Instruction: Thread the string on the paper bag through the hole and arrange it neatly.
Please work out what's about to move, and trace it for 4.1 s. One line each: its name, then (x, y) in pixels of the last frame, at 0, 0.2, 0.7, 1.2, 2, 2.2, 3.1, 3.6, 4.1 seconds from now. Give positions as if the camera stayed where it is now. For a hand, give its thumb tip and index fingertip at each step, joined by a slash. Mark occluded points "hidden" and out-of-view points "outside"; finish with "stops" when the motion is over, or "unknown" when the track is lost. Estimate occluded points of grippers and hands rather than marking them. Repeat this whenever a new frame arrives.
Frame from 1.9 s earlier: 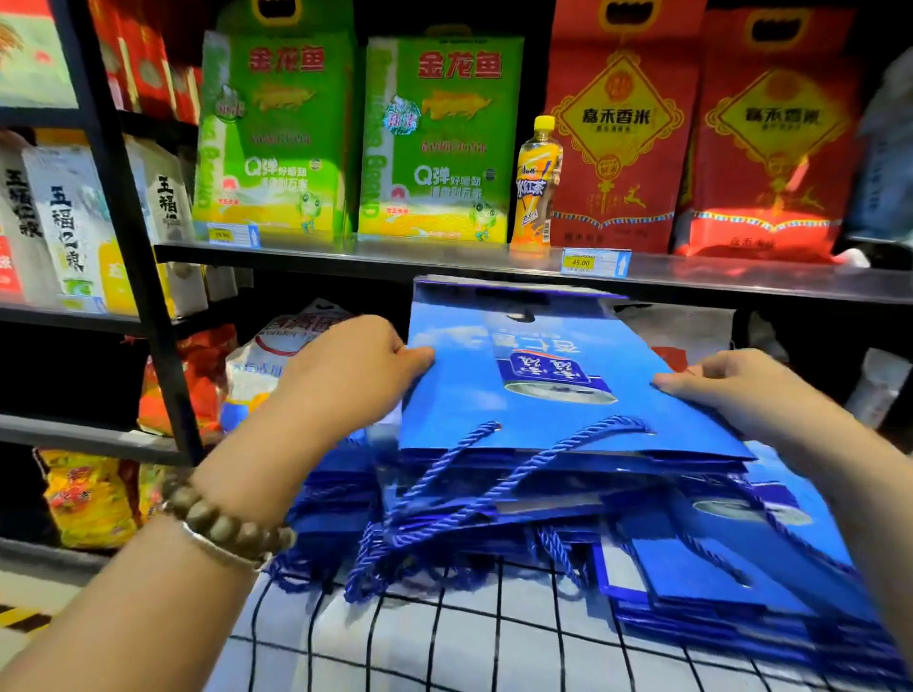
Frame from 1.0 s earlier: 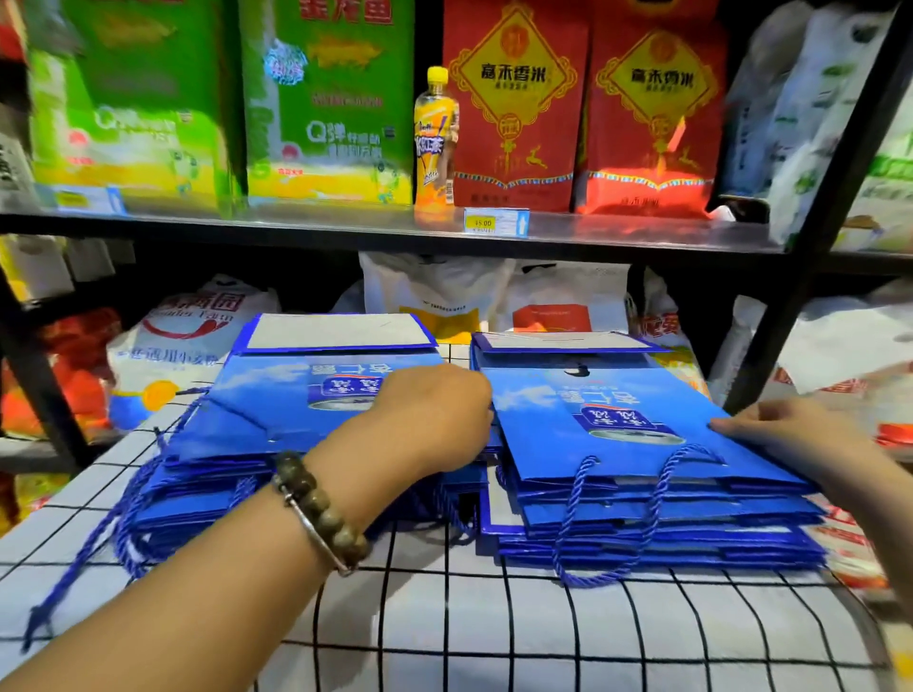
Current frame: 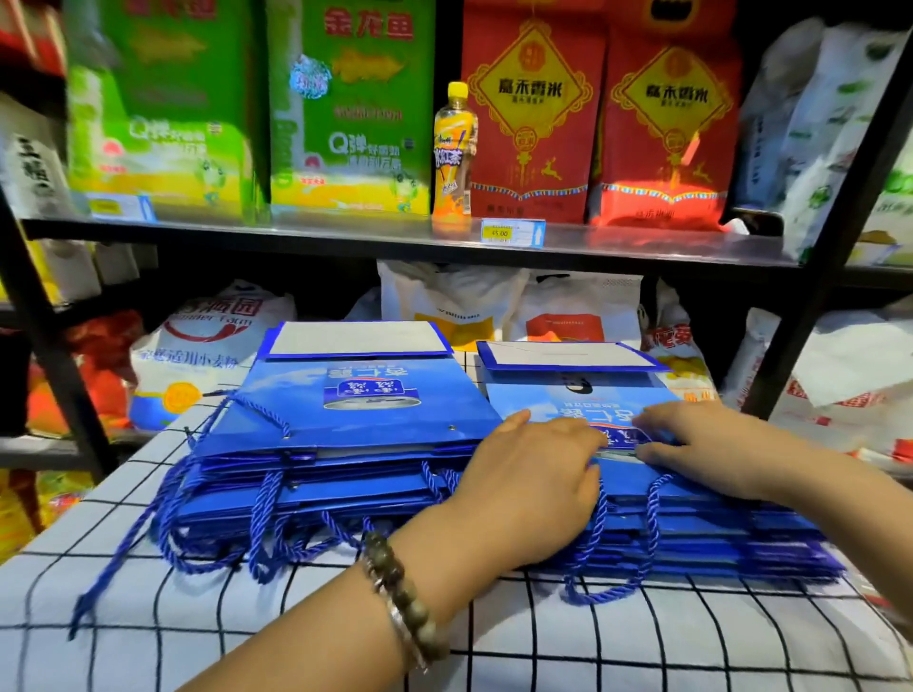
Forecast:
left hand: (596, 450)/(604, 429) (491, 423)/(506, 397) (274, 414)/(292, 395) (371, 329)/(388, 322) (413, 425)/(414, 401) (405, 398)/(380, 411) (470, 437)/(453, 393) (427, 460)/(438, 416) (459, 412)/(439, 413)
right hand: (622, 440)/(619, 409) (521, 406)/(508, 379) (336, 420)/(331, 414) (386, 354)/(357, 400) (460, 400)/(443, 380) (445, 402)/(444, 382) (445, 415)/(448, 397) (445, 410)/(442, 397) (453, 421)/(433, 397)

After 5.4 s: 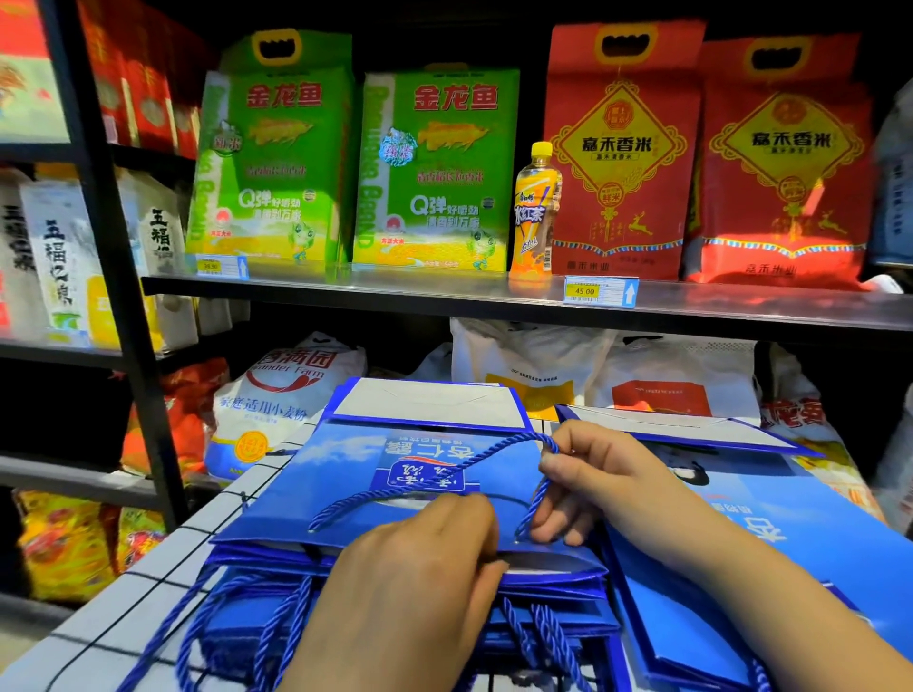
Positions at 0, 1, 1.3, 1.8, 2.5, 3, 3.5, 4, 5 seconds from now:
blue paper bag with rope handles: (421, 478) (474, 370) (413, 411) (392, 472) (364, 478) (378, 461) (375, 451) (378, 457) (368, 458)
left hand: (522, 573)/(491, 549) (436, 271)/(461, 301) (312, 398)/(341, 402) unknown
right hand: (534, 458)/(548, 473) (516, 591)/(480, 414) (505, 635)/(465, 449) (492, 585)/(484, 544) (481, 558)/(501, 579) (471, 534)/(492, 561) outside (428, 670)/(432, 634) (401, 441)/(410, 477)

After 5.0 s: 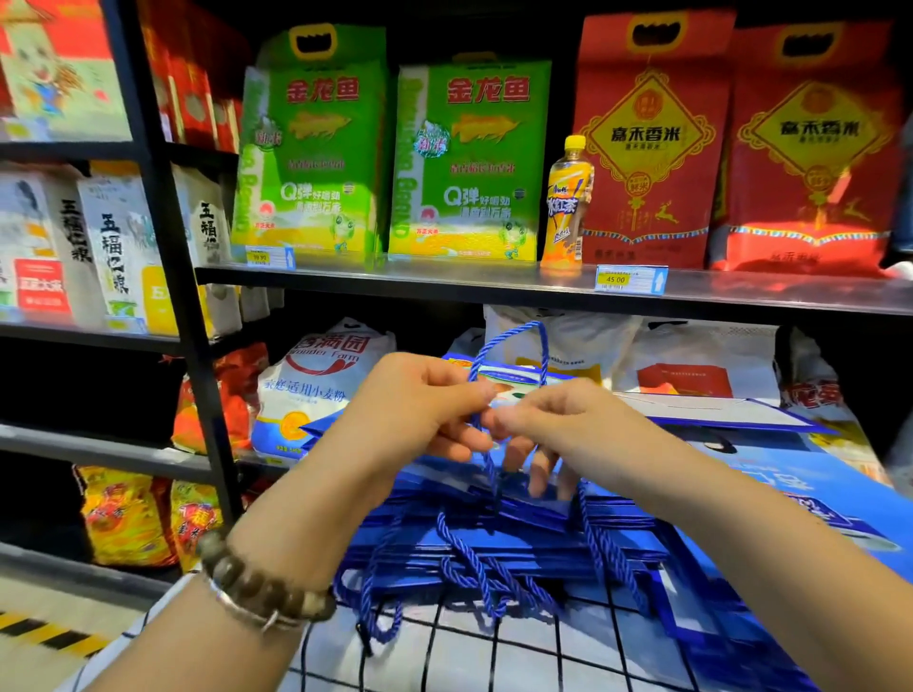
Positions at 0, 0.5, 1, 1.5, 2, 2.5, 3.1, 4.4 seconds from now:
blue paper bag with rope handles: (456, 428) (464, 426) (488, 423) (507, 428) (497, 429) (495, 426) (509, 426) (481, 453)
left hand: (494, 387)/(497, 405) (479, 455)/(458, 458) (607, 476)/(600, 465) (429, 476)/(427, 450) (428, 422)/(409, 405) (423, 455)/(416, 440) (427, 445)/(429, 449) (364, 449)/(355, 476)
right hand: (484, 414)/(492, 443) (518, 433)/(521, 440) (500, 427)/(493, 419) (446, 447)/(453, 440) (463, 433)/(429, 427) (449, 450)/(409, 427) (443, 461)/(412, 444) (575, 447)/(632, 471)

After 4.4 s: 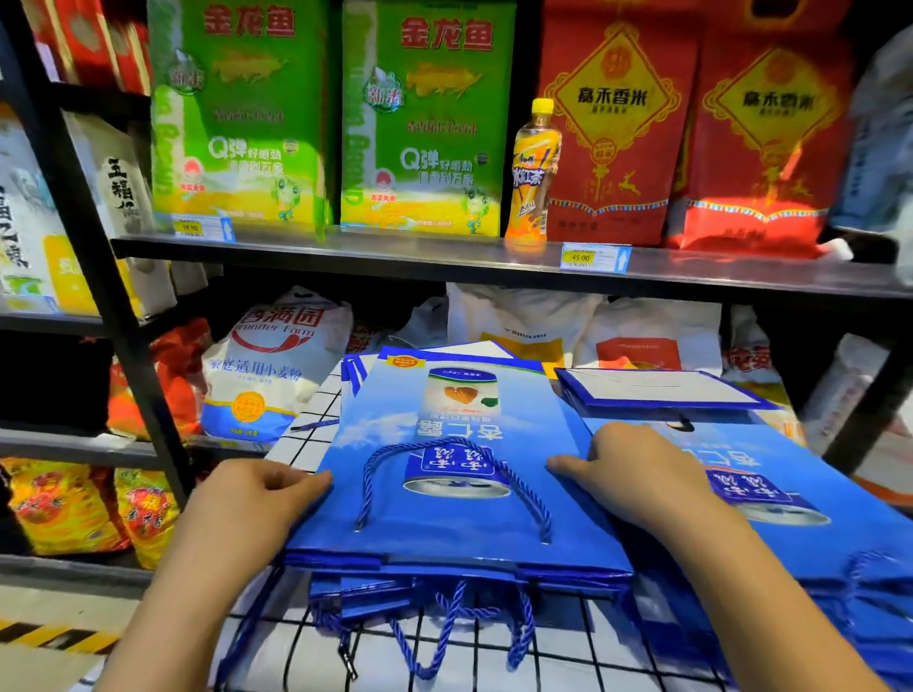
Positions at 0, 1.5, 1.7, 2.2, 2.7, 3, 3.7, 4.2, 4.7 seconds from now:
blue paper bag with rope handles: (456, 464) (754, 471) (737, 471) (736, 481) (726, 473) (719, 473) stops
left hand: (333, 465)/(326, 497) (609, 528)/(576, 461) (589, 585)/(569, 478) (674, 537)/(633, 461) (764, 603)/(694, 602) (745, 609)/(709, 555) (555, 588)/(533, 600) (602, 577)/(567, 597) (546, 459)/(566, 485)
right hand: (547, 446)/(602, 470) (677, 501)/(663, 442) (666, 511)/(651, 462) (665, 505)/(653, 459) (702, 503)/(689, 461) (716, 467)/(701, 422) (541, 538)/(531, 539) (574, 507)/(564, 512) (567, 582)/(577, 573)

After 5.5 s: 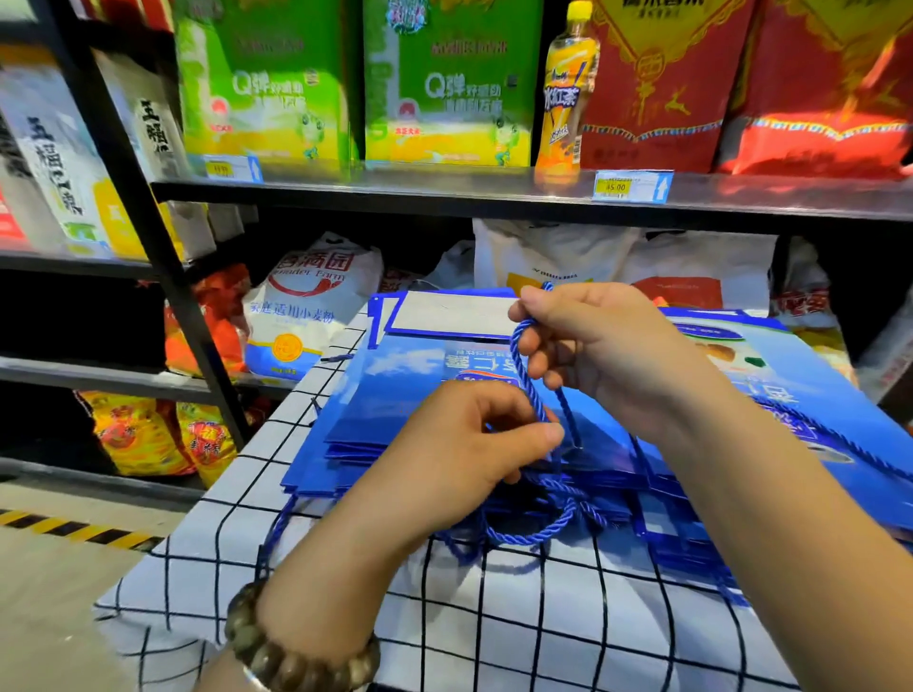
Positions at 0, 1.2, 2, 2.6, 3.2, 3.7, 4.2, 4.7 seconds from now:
blue paper bag with rope handles: (464, 382) (468, 389) (472, 382) (476, 380) (478, 382) (467, 369) (587, 212) (463, 379)
left hand: (556, 426)/(547, 447) (406, 446)/(405, 409) (339, 417)/(382, 409) (401, 394)/(391, 392) (397, 428)/(374, 407) (357, 351)/(339, 310) (501, 385)/(487, 299) (435, 470)/(460, 429)
right hand: (518, 295)/(509, 323) (430, 402)/(443, 396) (419, 406)/(415, 421) (411, 408)/(385, 405) (393, 396)/(405, 418) (402, 375)/(430, 396) (586, 226)/(582, 230) (511, 426)/(516, 446)

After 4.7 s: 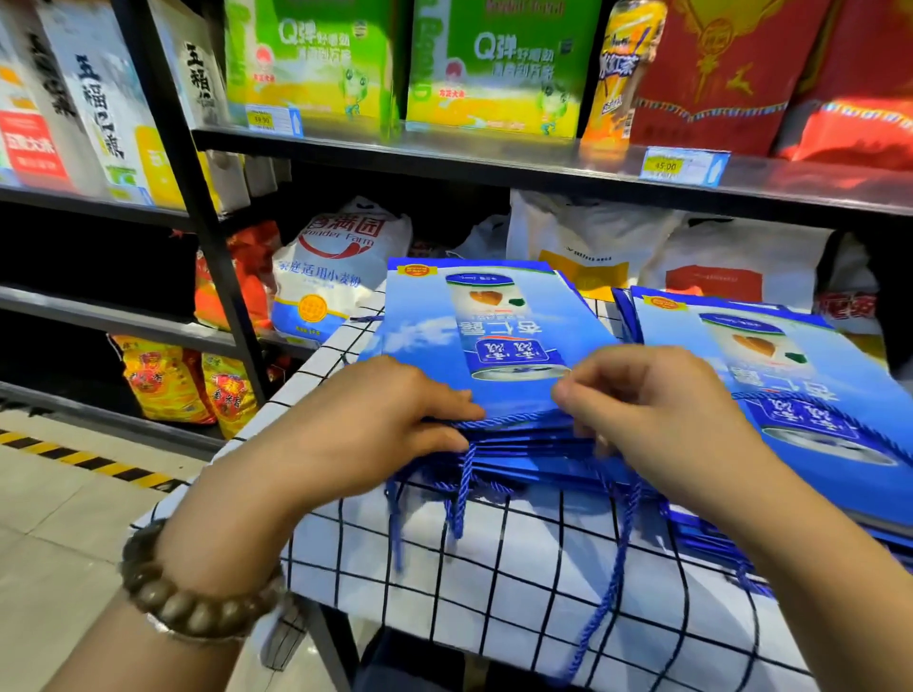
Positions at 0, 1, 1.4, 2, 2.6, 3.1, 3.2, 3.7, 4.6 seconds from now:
left hand: (466, 431)/(493, 394) (471, 257)/(487, 279) (452, 251)/(474, 271) (443, 425)/(429, 387) (399, 376)/(419, 370) (384, 384)/(398, 341) (379, 381)/(400, 337) (400, 380)/(378, 400) (405, 334)/(363, 372)
right hand: (549, 393)/(552, 412) (465, 347)/(469, 362) (442, 374)/(450, 381) (447, 386)/(435, 378) (455, 381)/(395, 352) (415, 386)/(379, 352) (423, 385)/(381, 350) (445, 397)/(415, 379) (526, 353)/(540, 376)

